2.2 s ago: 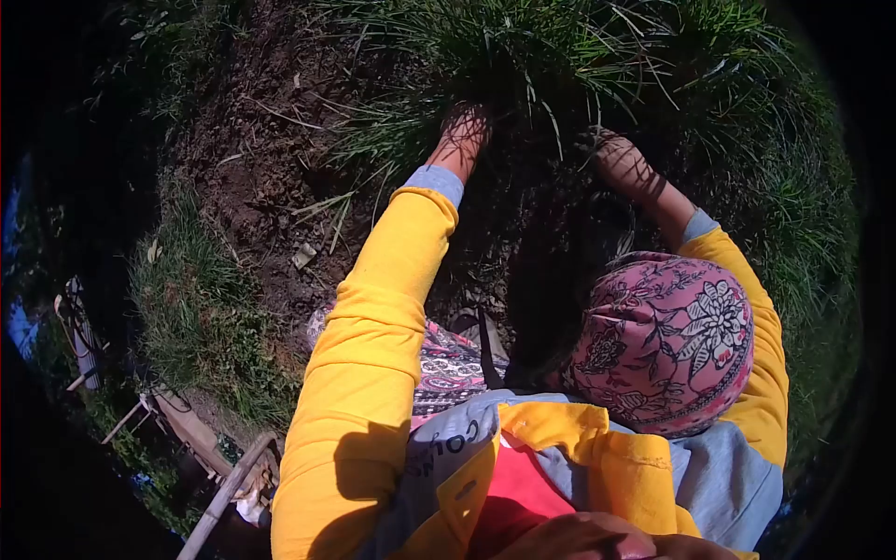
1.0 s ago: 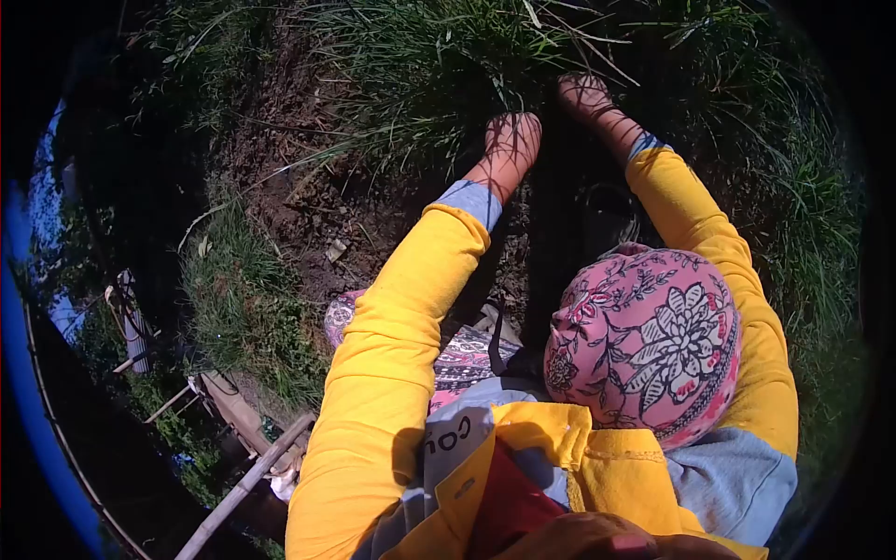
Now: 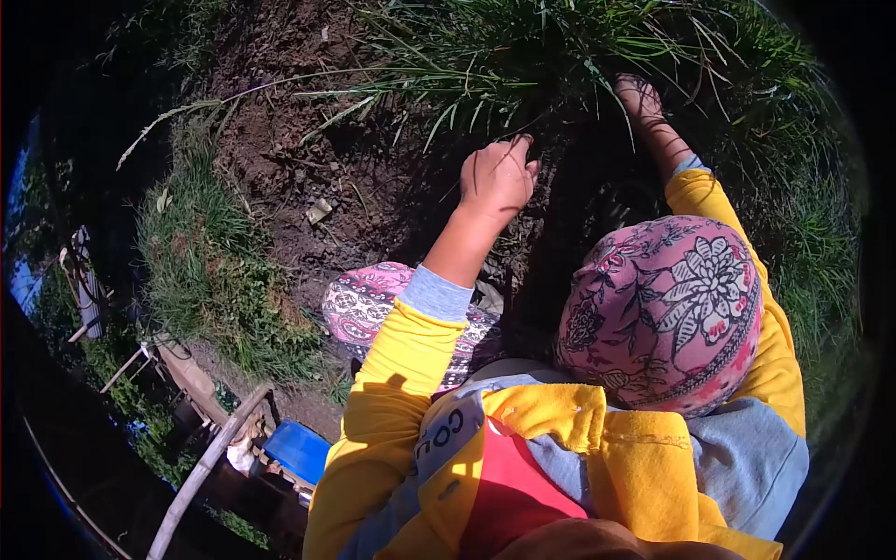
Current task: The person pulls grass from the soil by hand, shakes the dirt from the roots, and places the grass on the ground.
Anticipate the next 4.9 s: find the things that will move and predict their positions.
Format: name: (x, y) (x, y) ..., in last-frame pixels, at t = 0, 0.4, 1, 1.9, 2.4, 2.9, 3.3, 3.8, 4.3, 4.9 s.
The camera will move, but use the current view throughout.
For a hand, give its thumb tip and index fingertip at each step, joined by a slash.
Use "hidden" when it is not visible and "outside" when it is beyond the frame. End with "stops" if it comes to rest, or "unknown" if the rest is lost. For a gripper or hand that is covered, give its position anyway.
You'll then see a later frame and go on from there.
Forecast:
large grass clump with roots: (525, 49) (525, 49) (525, 49) (525, 49) (525, 49) (525, 49) (525, 49) (525, 49) (500, 18) (534, 37)
small grass tuft with roots: hidden hidden (604, 126) (600, 105) hidden hidden hidden hidden (570, 123) (557, 151)
left hand: (534, 163)/(527, 145) (561, 178)/(557, 156) (583, 164)/(577, 144) (583, 169)/(578, 146) (570, 165)/(564, 139) (588, 172)/(582, 146) (583, 174)/(578, 149) (606, 126)/(606, 111) (520, 40)/(531, 24) (546, 91)/(540, 85)
right hand: (618, 88)/(618, 87) (619, 88)/(618, 88) (614, 142)/(617, 142) (618, 119)/(615, 114) (630, 87)/(633, 86) (598, 72)/(591, 64) (602, 63)/(601, 57) (599, 139)/(596, 133) (602, 134)/(597, 132) (590, 155)/(587, 151)

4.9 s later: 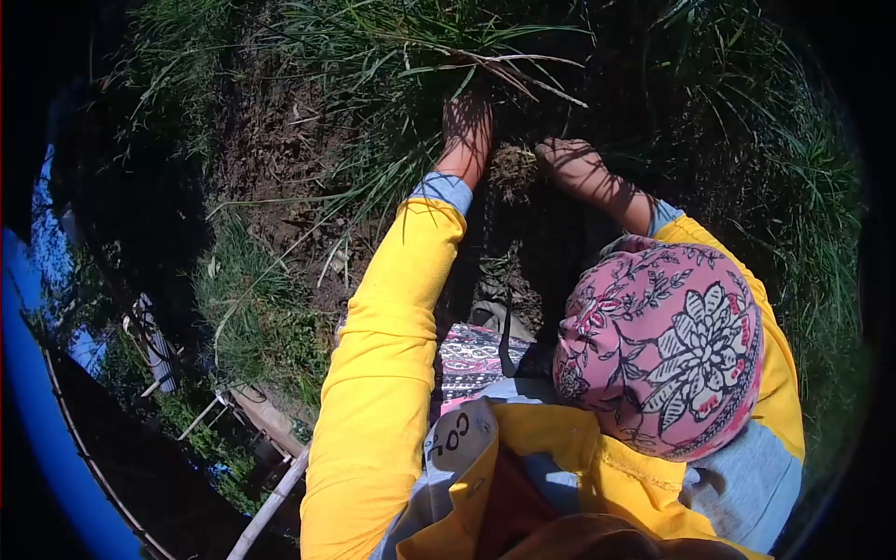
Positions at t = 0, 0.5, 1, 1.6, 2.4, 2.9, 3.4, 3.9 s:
large grass clump with roots: (427, 70) (423, 72) (447, 70) (441, 95) (452, 96) (443, 96) (449, 99) (456, 91)
small grass tuft with roots: (514, 167) (508, 155) (522, 108) hidden hidden hidden hidden hidden
left hand: (485, 108)/(481, 102) (488, 97)/(487, 84) (476, 95)/(472, 95) (478, 117)/(473, 118) (494, 122)/(492, 120) stops
right hand: (549, 160)/(546, 155) (543, 148)/(537, 142) (542, 128)/(549, 127) (476, 94)/(467, 99) (485, 131)/(472, 125) (485, 116)/(476, 118) (485, 113)/(477, 123) (475, 103)/(468, 117)

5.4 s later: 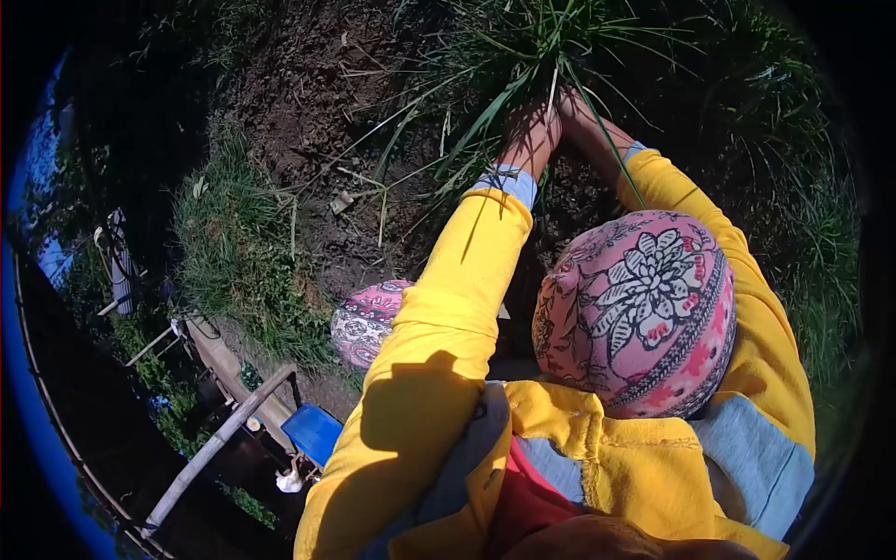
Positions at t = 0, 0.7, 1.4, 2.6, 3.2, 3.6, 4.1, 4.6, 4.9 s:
large grass clump with roots: (546, 73) (567, 110) (563, 153) (651, 101) (633, 92) (606, 92) (602, 93) (605, 98) (606, 103)
left hand: (552, 107)/(550, 112) (581, 186)/(575, 151) (568, 143)/(539, 104) (435, 230)/(406, 190) (435, 231)/(409, 194) (448, 224)/(424, 188) (446, 221)/(421, 188) (469, 216)/(448, 187) (472, 219)/(452, 192)
right hand: (538, 108)/(538, 102) (567, 124)/(560, 127) (566, 129)/(559, 133) (625, 102)/(626, 99) (624, 123)/(619, 100) (614, 122)/(606, 107) (619, 121)/(616, 104) (629, 132)/(624, 115) (630, 135)/(627, 121)

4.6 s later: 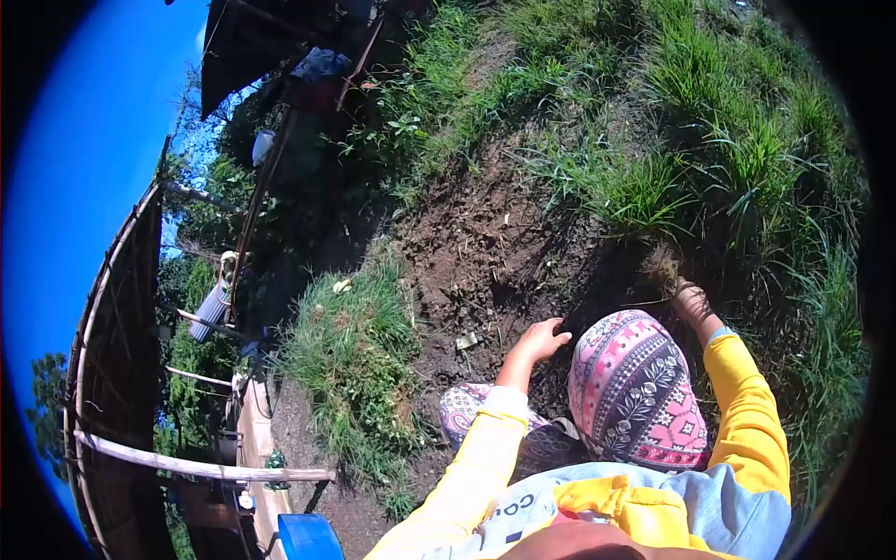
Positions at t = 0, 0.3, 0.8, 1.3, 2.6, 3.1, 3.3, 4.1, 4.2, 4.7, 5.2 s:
large grass clump with roots: (664, 269) (664, 272) (658, 271) (660, 270) (666, 257) (681, 257) (685, 263) (692, 247) (689, 266) (686, 272) (685, 252)
right hand: (679, 290)/(676, 280) (680, 292)/(678, 284) (673, 287)/(671, 279) (676, 284)/(674, 280) (676, 286)/(676, 278) (686, 280)/(692, 273) (692, 278)/(703, 277) (697, 283)/(700, 285) (698, 285)/(702, 288) (699, 286)/(703, 289) (700, 275)/(701, 272)

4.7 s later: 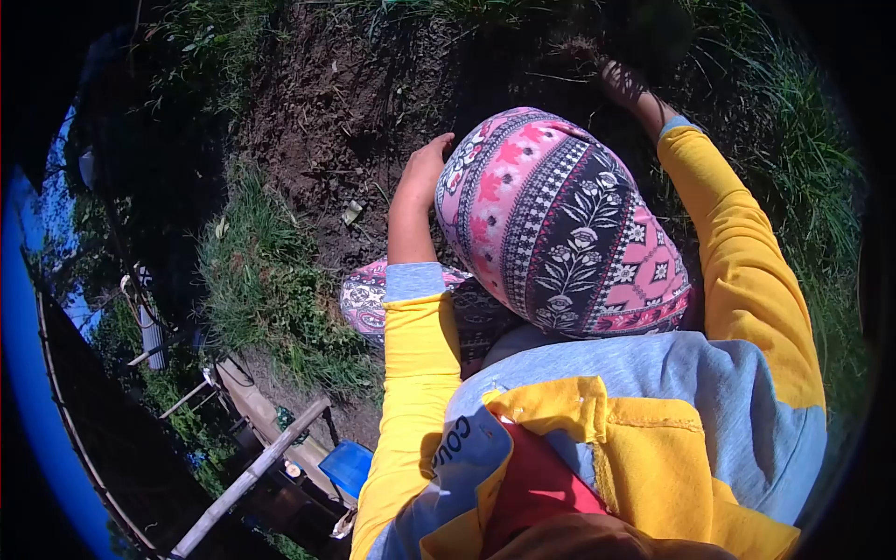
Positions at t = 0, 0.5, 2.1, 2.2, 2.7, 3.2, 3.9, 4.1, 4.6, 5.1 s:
large grass clump with roots: (581, 53) (572, 29) hidden hidden hidden hidden hidden hidden hidden hidden
right hand: (603, 67)/(610, 70) (602, 53)/(603, 50) unknown

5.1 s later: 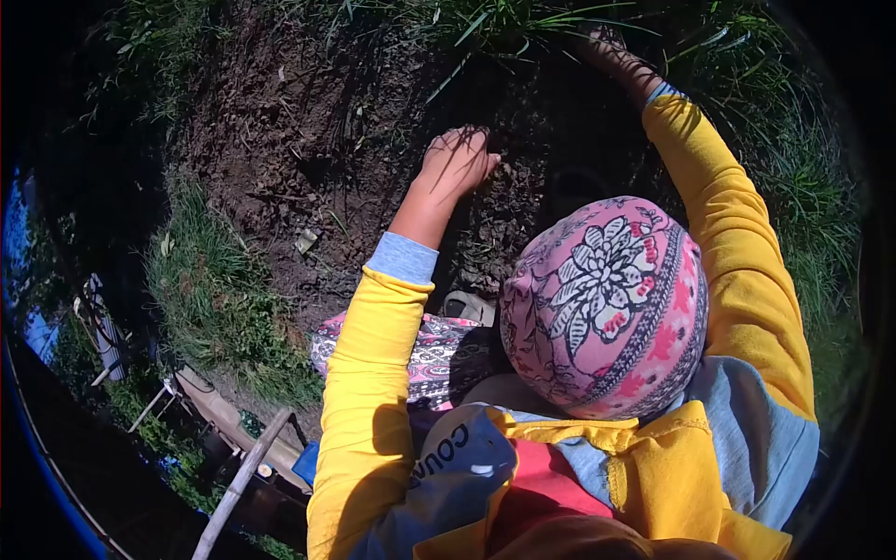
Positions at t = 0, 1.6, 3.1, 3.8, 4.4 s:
small grass tuft with roots: hidden (584, 134) (694, 96) (678, 92) (681, 108)
left hand: (495, 156)/(483, 132) (549, 183)/(541, 155) (522, 184)/(496, 147) stops
right hand: (575, 38)/(576, 35) (612, 139)/(618, 146) (686, 99)/(683, 97) (671, 100)/(678, 105) (672, 109)/(673, 114)

